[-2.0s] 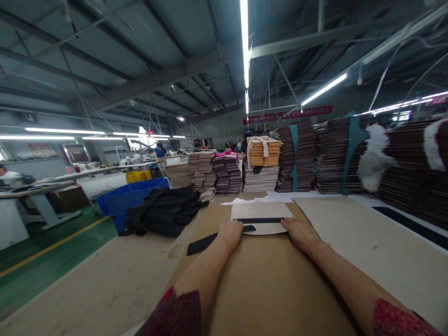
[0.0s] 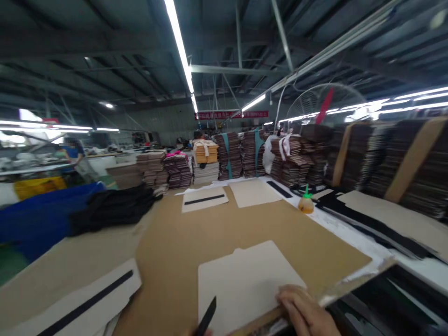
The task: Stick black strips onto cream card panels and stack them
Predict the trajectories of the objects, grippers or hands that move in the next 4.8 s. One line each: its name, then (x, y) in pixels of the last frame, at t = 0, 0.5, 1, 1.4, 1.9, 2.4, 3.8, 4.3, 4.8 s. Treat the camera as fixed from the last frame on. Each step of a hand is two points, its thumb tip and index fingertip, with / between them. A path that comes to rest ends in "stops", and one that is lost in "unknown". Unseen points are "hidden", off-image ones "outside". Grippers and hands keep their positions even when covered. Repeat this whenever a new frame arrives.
bunch of black strips: (232, 294) outside outside outside (224, 335) outside outside (218, 335) (200, 290)
black strip: hidden hidden hidden hidden hidden hidden hidden (252, 322) (245, 279)
right hand: (287, 304)/(276, 302) outside/(221, 309) (235, 330)/(231, 309) (245, 321)/(251, 328) (252, 326)/(241, 312) (251, 335)/(238, 324) (253, 326)/(245, 318) (272, 300)/(277, 314) (278, 258)/(280, 255)

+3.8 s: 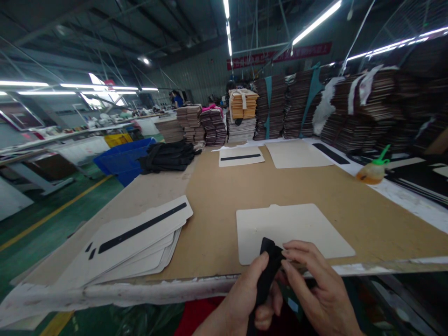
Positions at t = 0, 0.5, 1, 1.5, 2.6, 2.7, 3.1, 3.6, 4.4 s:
bunch of black strips: (267, 269) (254, 262) (237, 227) (239, 223) (238, 226) (240, 232) (239, 227) (239, 224) (202, 271)
black strip: hidden (288, 264) (279, 233) (278, 231) (281, 233) (286, 234) stops
left hand: (264, 252)/(282, 302) (269, 283)/(270, 281) (245, 234)/(245, 236) (248, 230)/(246, 229) (246, 230)/(247, 228) (248, 235)/(250, 232) (245, 233)/(246, 234) (245, 232)/(244, 232) (239, 243)/(257, 234)
right hand: (289, 266)/(283, 258) (313, 253)/(315, 264) (320, 220)/(321, 218) (321, 220)/(321, 218) (320, 222)/(320, 219) (320, 224)/(321, 222) (320, 226)/(322, 228) (322, 226)/(322, 228) (322, 227)/(315, 224)

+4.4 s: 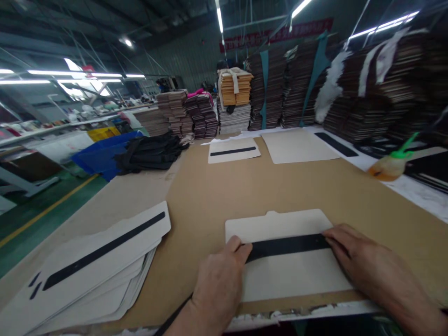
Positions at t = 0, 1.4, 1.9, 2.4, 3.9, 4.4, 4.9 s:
bunch of black strips: (176, 315) hidden hidden (160, 172) hidden (274, 188) (239, 300)
cream card panel: (283, 254) hidden hidden (232, 155) stops
black strip: (287, 245) hidden hidden (230, 154) (234, 154) stops
cream card panel: (297, 147) (297, 147) (297, 147) (297, 147) (294, 148) (299, 173) (290, 255)

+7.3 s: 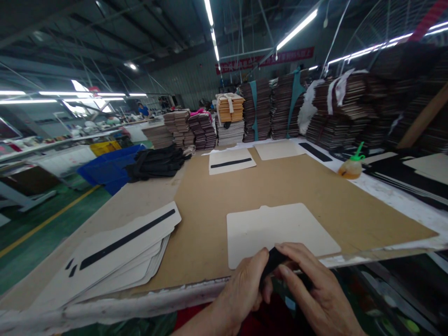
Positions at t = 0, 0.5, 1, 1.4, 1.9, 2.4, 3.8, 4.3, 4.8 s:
bunch of black strips: (271, 262) (261, 266) (228, 248) (230, 226) (229, 225) (230, 226) (230, 227) (232, 226) hidden
black strip: hidden (270, 270) (279, 246) (271, 227) (270, 227) (270, 229) (270, 228) (271, 228) (275, 229)
left hand: (264, 245)/(269, 299) (265, 244)/(280, 279) (239, 255)/(239, 261) (241, 231)/(238, 234) (243, 229)/(236, 235) (243, 230)/(236, 235) (235, 235)/(235, 236) (235, 236)/(233, 238) (231, 244)/(246, 237)
right hand: (286, 269)/(276, 251) (290, 262)/(289, 272) (323, 236)/(322, 233) (309, 217)/(308, 217) stops

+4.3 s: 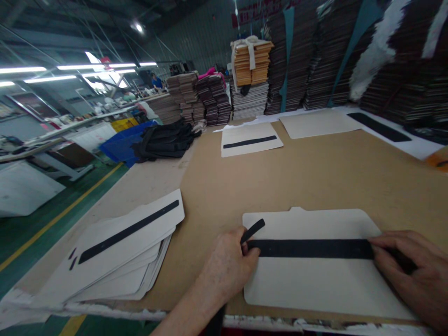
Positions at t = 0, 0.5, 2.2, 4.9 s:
cream card panel: (316, 260) (316, 260) (254, 139) (247, 142)
black strip: (311, 248) (314, 247) (253, 139) (246, 146)
cream card panel: (319, 124) (319, 124) (319, 124) (341, 181)
left hand: (253, 250)/(251, 252) (247, 260)/(269, 250) (208, 148)/(220, 147) unknown

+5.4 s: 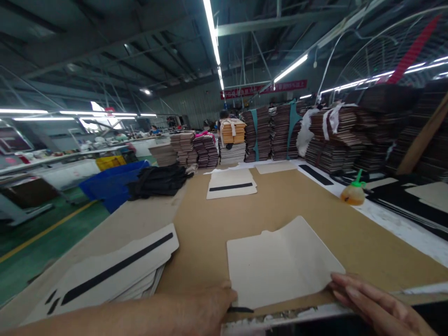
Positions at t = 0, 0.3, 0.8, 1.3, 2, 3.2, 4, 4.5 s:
bunch of black strips: (238, 310) (223, 294) (257, 306) (261, 305) outside (264, 331) (220, 271) (217, 269)
cream card panel: (280, 265) (268, 270) stops
black strip: hidden hidden hidden hidden hidden (281, 322) (263, 266) (261, 264)
left hand: (219, 335)/(235, 322) (230, 308)/outside (271, 314)/outside (278, 310)/outside (263, 298)/outside outside (229, 273)/(226, 279) (229, 270)/(224, 275)

